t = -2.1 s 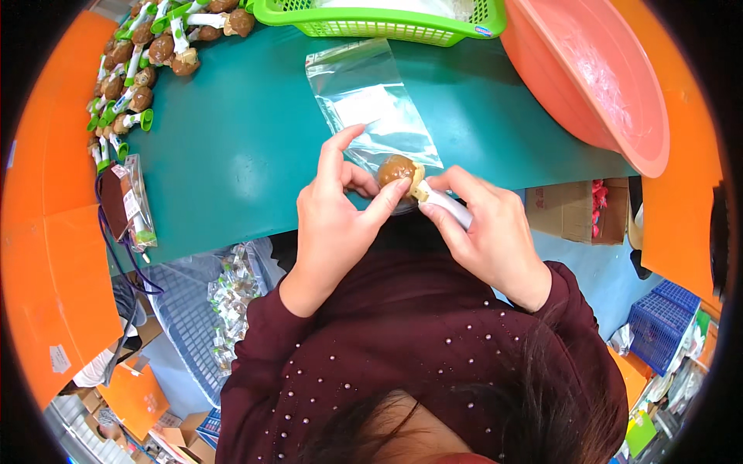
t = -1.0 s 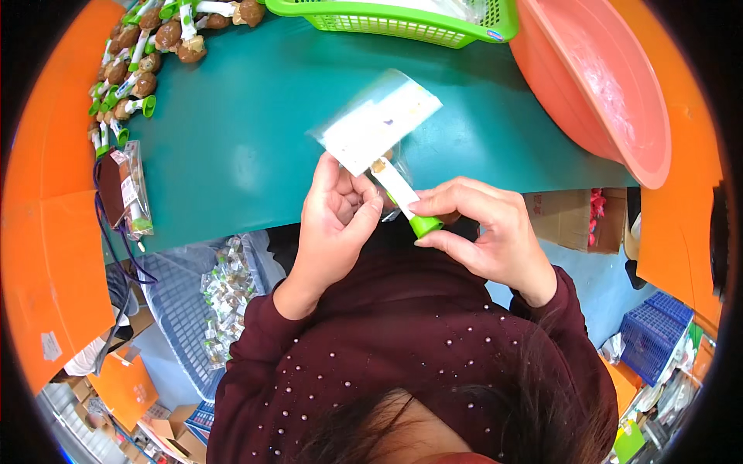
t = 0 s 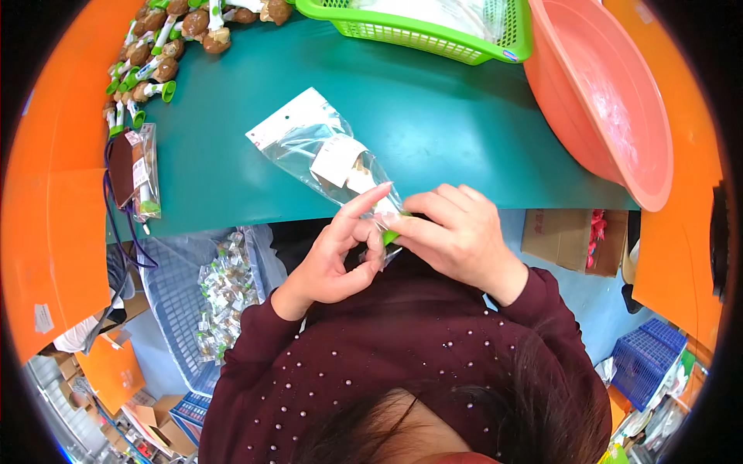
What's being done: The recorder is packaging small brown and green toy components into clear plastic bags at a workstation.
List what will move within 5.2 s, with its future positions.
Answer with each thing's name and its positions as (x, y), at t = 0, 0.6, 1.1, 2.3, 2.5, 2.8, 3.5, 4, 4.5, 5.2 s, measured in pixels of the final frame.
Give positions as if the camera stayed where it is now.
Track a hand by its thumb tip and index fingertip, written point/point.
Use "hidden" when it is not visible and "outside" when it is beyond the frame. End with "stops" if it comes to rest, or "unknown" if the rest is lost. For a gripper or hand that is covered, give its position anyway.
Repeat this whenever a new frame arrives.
brown-headed toy with white stem and green base: (358, 183) (309, 210) (369, 190) (376, 191) (385, 197) (397, 191) (380, 174) (381, 175) (381, 174) (387, 178)
clear plastic bag with printed header: (330, 168) (288, 189) (364, 185) (370, 180) (378, 183) (388, 181) (381, 178) (379, 175) (381, 180) (387, 188)
left hand: (376, 264)/(379, 180) (273, 199)/(301, 151) (364, 192)/(401, 204) (373, 210)/(394, 213) (387, 214)/(406, 221) (398, 215)/(415, 224) (370, 230)/(374, 220) (375, 232)/(373, 228) (377, 255)/(376, 258) (374, 253)/(388, 260)
right hand: (410, 230)/(396, 214) (372, 271)/(378, 272) (398, 253)/(396, 246) (405, 252)/(410, 237) (408, 250)/(415, 240) (413, 241)/(425, 232) (407, 250)/(423, 237) (396, 232)/(391, 217) (392, 228)/(382, 212) (388, 269)/(392, 266)

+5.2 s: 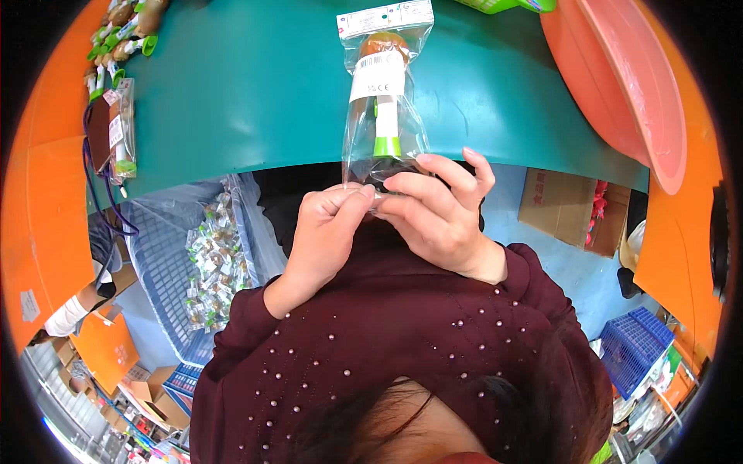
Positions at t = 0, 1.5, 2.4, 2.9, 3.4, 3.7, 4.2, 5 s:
brown-headed toy with white stem and green base: (384, 93) (382, 81) (391, 74) (384, 79) (379, 82) (391, 79) (397, 66) (395, 58)
clear plastic bag with printed header: (384, 104) (386, 97) (393, 88) (385, 88) (379, 88) (387, 82) (394, 58) (392, 48)
left hand: (365, 188)/(383, 199) (357, 168)/(370, 156) (361, 154)/(378, 157) (353, 160)/(370, 161) (353, 166)/(368, 160) (361, 158)/(370, 152) (366, 117)/(368, 128) (355, 97)/(342, 100)
right hand: (382, 210)/(388, 204) (614, 82)/(626, 66) (462, 136)/(446, 120) (417, 159)/(409, 150) (402, 163)/(400, 153) (407, 153)/(414, 143) (428, 113)/(433, 124) (416, 103)/(436, 115)

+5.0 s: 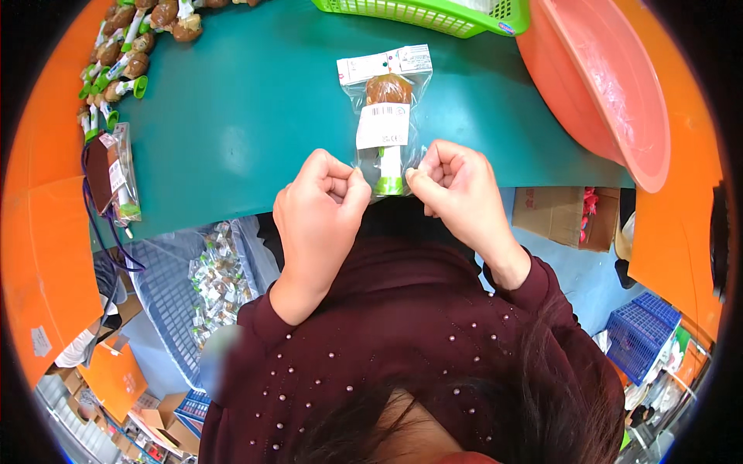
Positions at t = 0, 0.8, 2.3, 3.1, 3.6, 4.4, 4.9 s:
brown-headed toy with white stem and green base: (389, 132) (391, 158) (393, 166) (382, 170) (386, 175) (393, 186) (396, 189)
clear plastic bag with printed header: (385, 122) (385, 144) (390, 154) (377, 159) (381, 165) (384, 173) (389, 178)
left hand: (356, 173)/(345, 178) (365, 193)/(357, 208) (330, 194)/(334, 202) (348, 243)/(343, 241) (344, 202)/(356, 212) (366, 192)/(366, 210) (368, 178)/(375, 193)
right hand: (409, 173)/(427, 184) (434, 192)/(431, 172) (426, 194)/(431, 208) (416, 198)/(422, 210) (418, 201)/(424, 213) (418, 212)/(426, 219) (422, 214)/(430, 220)

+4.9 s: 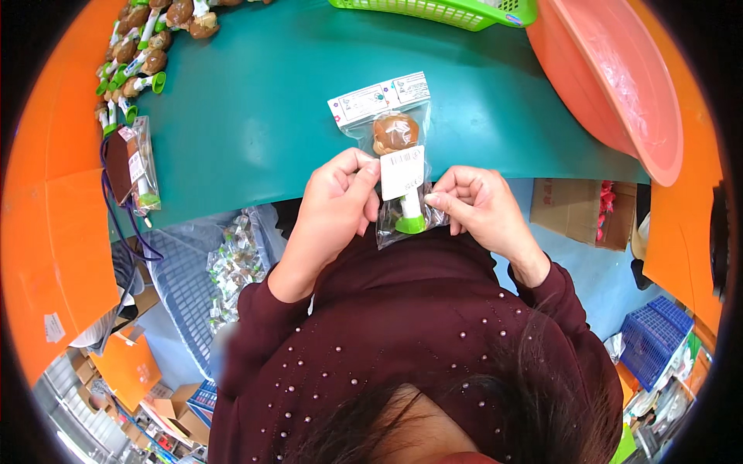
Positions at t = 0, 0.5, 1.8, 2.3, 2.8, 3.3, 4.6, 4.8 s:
brown-headed toy with white stem and green base: (403, 172) (397, 167) (392, 175) (445, 174) (455, 225) (445, 180) (367, 166) (329, 186)
clear plastic bag with printed header: (396, 161) (388, 157) (378, 158) (430, 149) (457, 201) (414, 168) (349, 167) (316, 189)
left hand: (376, 161)/(383, 176) (374, 186)/(366, 197) (383, 222)/(383, 226) (443, 255)/(434, 225) (444, 196)/(406, 82) (321, 193)/(353, 70) (289, 205)/(275, 119) (259, 233)/(235, 144)
right hand: (428, 196)/(437, 202) (435, 189)/(443, 197) (456, 215)/(443, 202) (460, 194)/(456, 128) (489, 219)/(423, 227) (435, 216)/(434, 168) (456, 177)/(441, 142) (436, 186)/(412, 153)

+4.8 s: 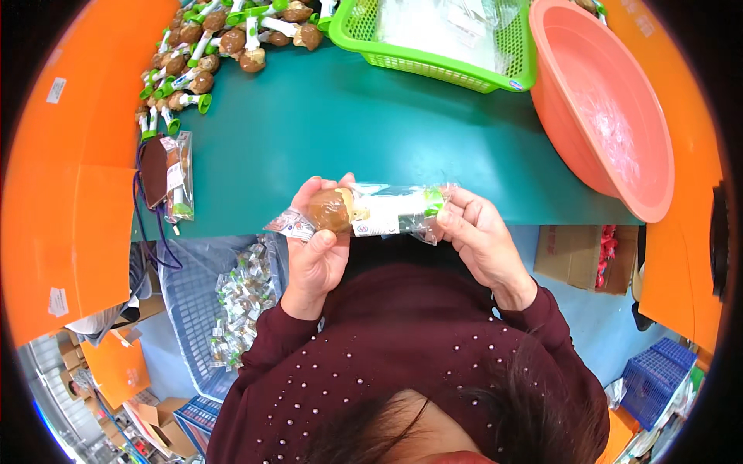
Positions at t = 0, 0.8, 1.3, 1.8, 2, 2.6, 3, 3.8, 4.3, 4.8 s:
brown-headed toy with white stem and green base: (374, 209) (357, 196) (370, 202) (367, 208) (370, 213) (386, 232) (402, 241) (405, 211) (373, 230) (376, 240)
clear plastic bag with printed header: (366, 210) (349, 195) (364, 204) (361, 211) (361, 212) (383, 241) (395, 244) (397, 208) (373, 225) (372, 233)
left hand: (327, 232)/(312, 174) (309, 203)/(318, 178) (291, 194)/(332, 187) (325, 212)/(336, 194) (328, 212)/(339, 195) (351, 273)/(335, 208) (369, 274)/(360, 253) (322, 204)/(327, 199) (337, 217)/(342, 209) (350, 228)/(343, 215)
right hand: (439, 213)/(425, 194) (437, 178)/(425, 167) (421, 203)/(419, 173) (423, 214)/(423, 185) (422, 226)/(428, 197) (445, 214)/(444, 210) (467, 207)/(444, 194) (449, 200)/(443, 201) (418, 215)/(420, 219) (424, 202)/(410, 210)

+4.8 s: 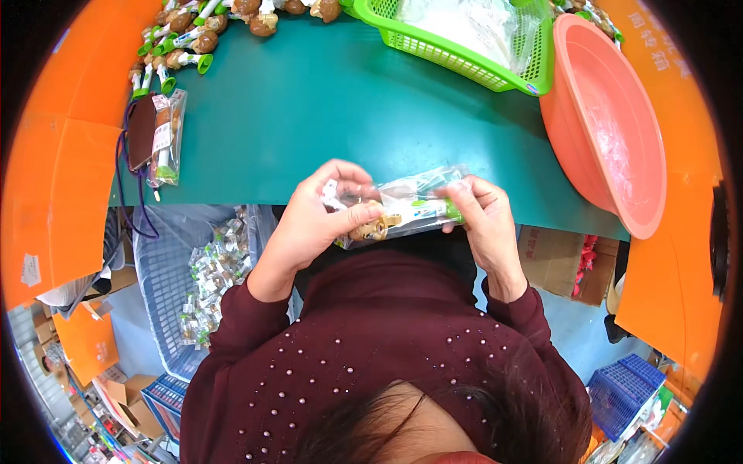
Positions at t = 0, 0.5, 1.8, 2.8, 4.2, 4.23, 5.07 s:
brown-headed toy with white stem and green base: (399, 217) (377, 206) hidden hidden hidden hidden hidden
clear plastic bag with printed header: (396, 209) (372, 197) hidden hidden hidden hidden hidden
smartphone with brown case and purple lanyard: (141, 132) (141, 132) (128, 119) (143, 130) stops
bagged brown and green toy: (167, 138) (167, 138) (167, 138) (170, 169) hidden hidden hidden
left hand: (374, 199)/(366, 185) (332, 200)/(333, 191) (116, 128)/(90, 125) (118, 208)/(103, 189) outside outside outside
right hand: (455, 183)/(436, 190) (445, 190)/(444, 180) (457, 180)/(459, 182) (452, 161)/(457, 164) (555, 102)/(553, 103) (558, 98)/(556, 100) (606, 87)/(600, 91)

